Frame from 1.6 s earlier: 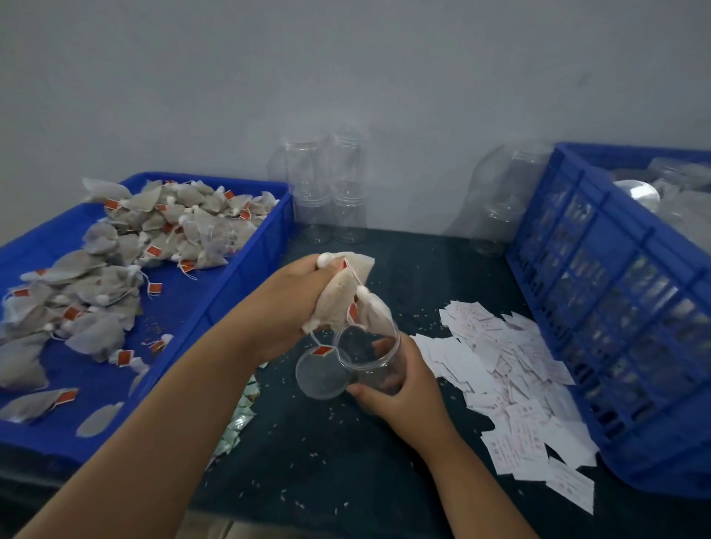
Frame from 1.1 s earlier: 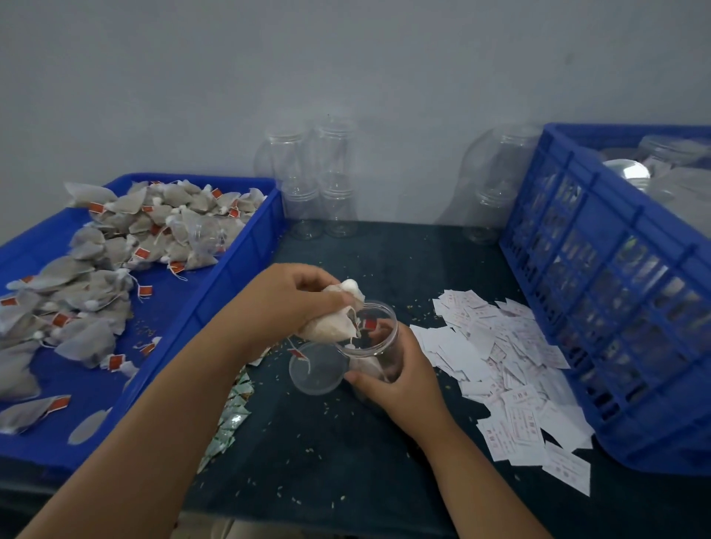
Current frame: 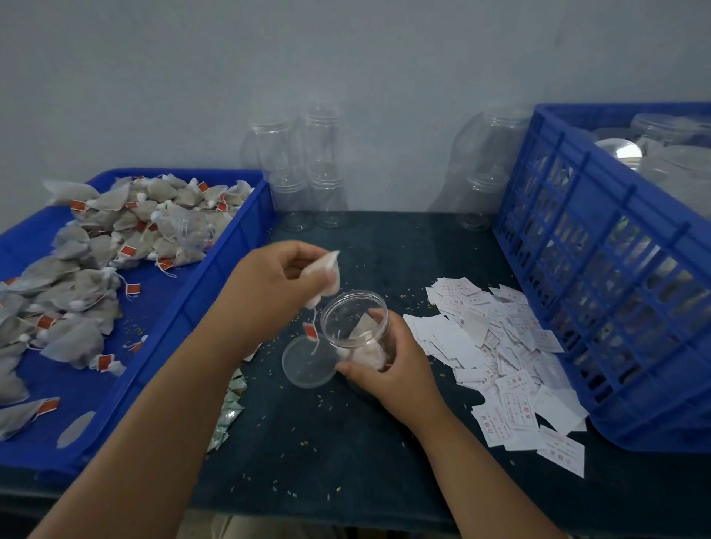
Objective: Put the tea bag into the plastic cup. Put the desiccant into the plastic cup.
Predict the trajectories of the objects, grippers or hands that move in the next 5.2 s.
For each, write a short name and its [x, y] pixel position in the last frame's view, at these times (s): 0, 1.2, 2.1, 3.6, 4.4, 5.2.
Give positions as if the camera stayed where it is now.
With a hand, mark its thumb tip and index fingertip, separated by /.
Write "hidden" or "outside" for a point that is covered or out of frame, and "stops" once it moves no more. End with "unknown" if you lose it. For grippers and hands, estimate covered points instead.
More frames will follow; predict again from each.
clear plastic cup: [359, 331] [361, 333] [357, 333] [477, 297] [405, 320] [392, 321]
bunch of tea bags with orange tags: [322, 278] [359, 335] [358, 336] [475, 297] [403, 320] [388, 318]
green desiccant packet: hidden hidden [287, 291] [462, 317] [408, 345] hidden
white printed paper slip: hidden hidden hidden [408, 329] [401, 288] [396, 336]
left hand: [333, 272]/[333, 255] [264, 340]/[259, 340] [277, 266]/[269, 257] [403, 333]/[393, 336] [401, 283]/[402, 277] [332, 367]/[306, 330]
right hand: [335, 362]/[363, 311] [337, 371]/[363, 316] [335, 368]/[362, 313] [441, 301]/[493, 287] [373, 339]/[410, 288] [364, 350]/[398, 294]

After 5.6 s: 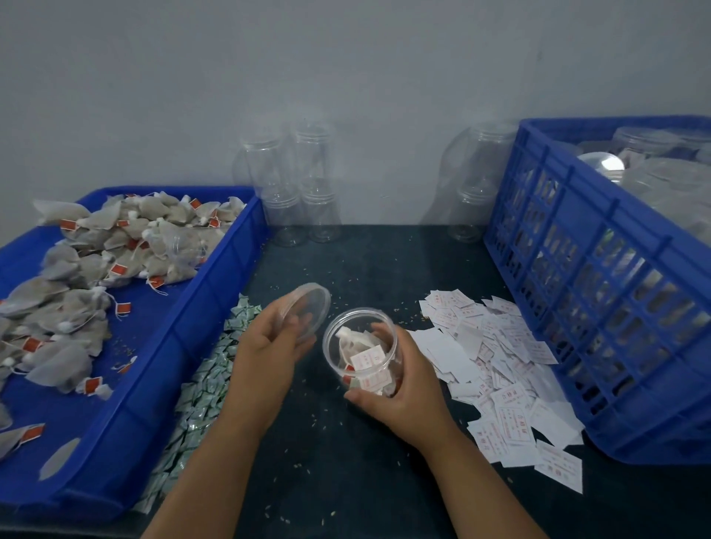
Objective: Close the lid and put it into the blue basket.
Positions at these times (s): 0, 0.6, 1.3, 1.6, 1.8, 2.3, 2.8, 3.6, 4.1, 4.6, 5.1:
clear plastic cup: [366, 352] [370, 356] [374, 357] [365, 390] [364, 381] [362, 398] [374, 368] [367, 371] [366, 379] [374, 420] [362, 413]
round clear plastic lid: [302, 313] [362, 331] [372, 339] [370, 346] [365, 341] [367, 358] [367, 336] [359, 340] [360, 342] [372, 360] [352, 354]
bunch of tea bags with orange tags: [361, 350] [364, 349] [361, 394] [359, 415] [356, 408] [358, 425] [362, 409] [369, 385] [370, 411] [371, 442] [362, 442]
white printed paper slip: [371, 368] [376, 377] [379, 384] [380, 388] [377, 386] [380, 397] hidden hidden hidden hidden hidden
left hand: [303, 312]/[311, 292] [396, 363]/[390, 293] [427, 363]/[404, 324] [408, 364]/[405, 360] [394, 353]/[409, 321] [395, 371]/[399, 360] [394, 325]/[372, 318] [397, 319]/[383, 317] [388, 336]/[375, 312] [398, 382]/[419, 332] [386, 386]/[390, 326]
right hand: [343, 390]/[368, 325] [338, 377]/[368, 323] [354, 381]/[365, 336] [349, 385]/[356, 343] [348, 398]/[355, 351] [343, 397]/[343, 343] [344, 392]/[353, 347] [328, 401]/[341, 343] [337, 398]/[344, 360] [360, 391]/[337, 373] [352, 394]/[328, 368]

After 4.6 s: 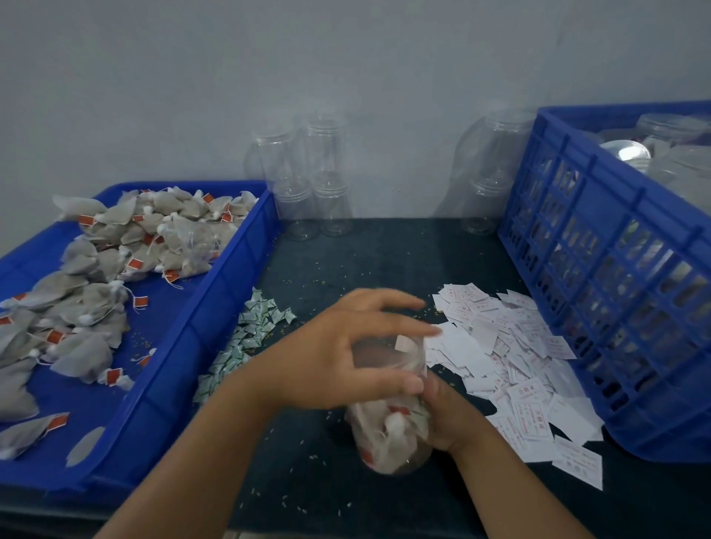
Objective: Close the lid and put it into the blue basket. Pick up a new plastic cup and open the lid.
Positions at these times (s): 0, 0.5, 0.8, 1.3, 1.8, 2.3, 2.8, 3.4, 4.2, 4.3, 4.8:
clear plastic cup: [390, 413] [377, 407] [377, 373] [363, 381] [600, 349] outside outside hidden hidden hidden hidden
round clear plastic lid: [389, 353] [368, 348] [374, 331] [368, 346] [610, 303] outside outside hidden hidden hidden hidden
bunch of tea bags with orange tags: [387, 436] [377, 435] [373, 399] [355, 407] [592, 350] outside hidden hidden hidden hidden hidden
clear plastic cup: [324, 150] [324, 150] [324, 150] [324, 150] [324, 150] [324, 150] [324, 150] [324, 150] [324, 150] [318, 146] [383, 313]
round clear plastic lid: [323, 120] [323, 120] [323, 120] [323, 120] [323, 120] [323, 120] [323, 120] [323, 120] [323, 120] [311, 118] [391, 283]
left hand: [416, 376]/[436, 326] [403, 380]/[405, 320] [404, 339]/[364, 276] [370, 309]/[367, 284] [489, 252]/[525, 267] [694, 277]/outside [672, 287]/outside [427, 300]/[422, 331] [332, 298]/[340, 337] [328, 298]/[339, 336] [315, 298]/[342, 316]
right hand: [376, 385]/[352, 367] [368, 387]/[343, 361] [359, 374]/[363, 339] [345, 384]/[361, 326] [560, 381]/[575, 223] outside outside [440, 278]/[423, 248] [304, 162]/[342, 150] [303, 155]/[339, 141] [347, 355]/[379, 295]

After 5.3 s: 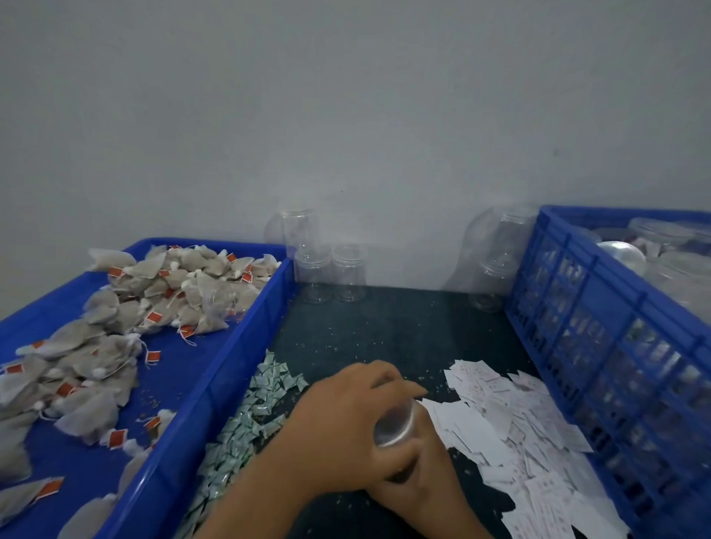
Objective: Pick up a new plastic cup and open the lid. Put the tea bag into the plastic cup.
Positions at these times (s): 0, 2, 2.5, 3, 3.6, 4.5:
clear plastic cup: [397, 439] hidden hidden [386, 412] [389, 409] [384, 420]
round clear plastic lid: [389, 420] [332, 442] stops
small bunch of tea bags with orange tags: hidden hidden hidden hidden [261, 278] [203, 331]
left hand: [427, 443]/[430, 383] [269, 293]/[264, 267] [270, 290]/[275, 264] [251, 321]/[247, 323] [268, 291]/[273, 284] [202, 343]/[192, 348]

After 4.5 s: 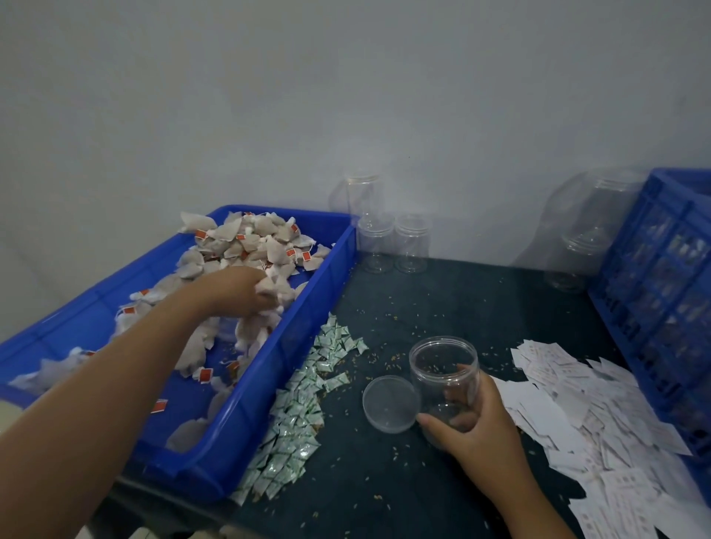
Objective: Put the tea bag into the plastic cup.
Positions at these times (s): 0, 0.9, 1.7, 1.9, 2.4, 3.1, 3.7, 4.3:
clear plastic cup: [446, 389] [444, 391] [443, 391] [437, 393] [440, 391] [433, 392] stops
small bunch of tea bags with orange tags: [274, 290] [427, 348] [443, 414] [437, 417] [440, 413] [435, 418] stops
tea bag with orange tag: hidden hidden hidden hidden [247, 297] [424, 394] [427, 395] [421, 399]
tea bag with orange tag: hidden hidden hidden hidden hidden hidden [245, 356] [392, 335]
left hand: [274, 301]/[265, 304] [448, 338]/[443, 353] [312, 281]/[318, 287] [239, 362]/[256, 339] [247, 301]/[239, 301] [359, 305]/[374, 305] [244, 363]/[234, 365] [408, 336]/[390, 331]
right hand: [415, 427]/[450, 367] [410, 429]/[442, 370] [415, 437]/[443, 375] [410, 444]/[437, 374] [412, 440]/[438, 373] [408, 441]/[431, 375] stops

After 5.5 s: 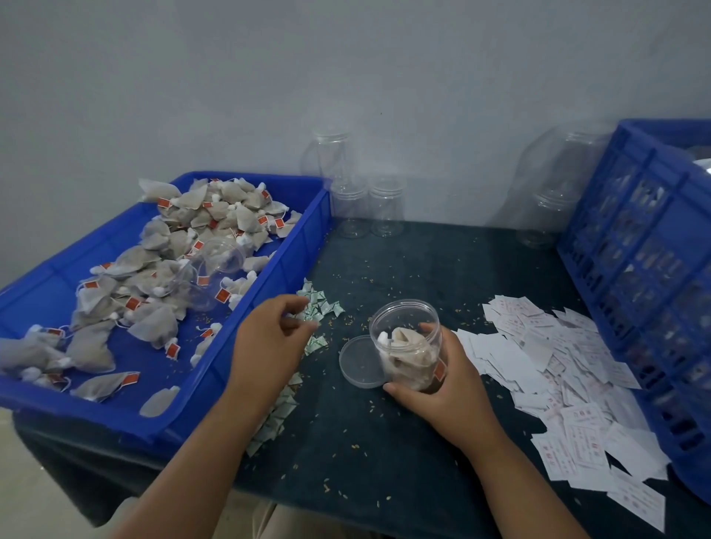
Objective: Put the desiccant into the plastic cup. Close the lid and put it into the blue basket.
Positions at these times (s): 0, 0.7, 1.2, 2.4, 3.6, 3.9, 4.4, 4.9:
clear plastic cup: [409, 346] [479, 317] [520, 312] [447, 331] [423, 351] [434, 351] [427, 376] [437, 370]
round clear plastic lid: [364, 361] [364, 361] [364, 361] [364, 361] [417, 323] [426, 328] [439, 336] [438, 337]
small bunch of tea bags with orange tags: [411, 371] [474, 342] [510, 334] [449, 356] hidden hidden [421, 392] hidden
tea bag with orange tag: [399, 352] [465, 314] [509, 309] [434, 333] hidden hidden hidden hidden
tea bag with orange tag: [413, 345] [481, 320] [522, 315] [449, 333] hidden hidden hidden hidden
white printed paper slip: hidden hidden [460, 348] [445, 329] hidden hidden hidden hidden
left hand: [313, 319]/[308, 297] [405, 332]/[410, 334] [462, 352]/[465, 340] [412, 282]/[422, 278] [461, 369]/[453, 299] [470, 348]/[451, 305] [479, 347]/[476, 346] [466, 326]/[455, 336]
right hand: [381, 385]/[411, 324] [439, 345]/[488, 302] [479, 321]/[533, 303] [415, 363]/[457, 307] [393, 386]/[419, 329] [400, 384]/[414, 344] [405, 384]/[418, 332] [398, 392]/[420, 339]

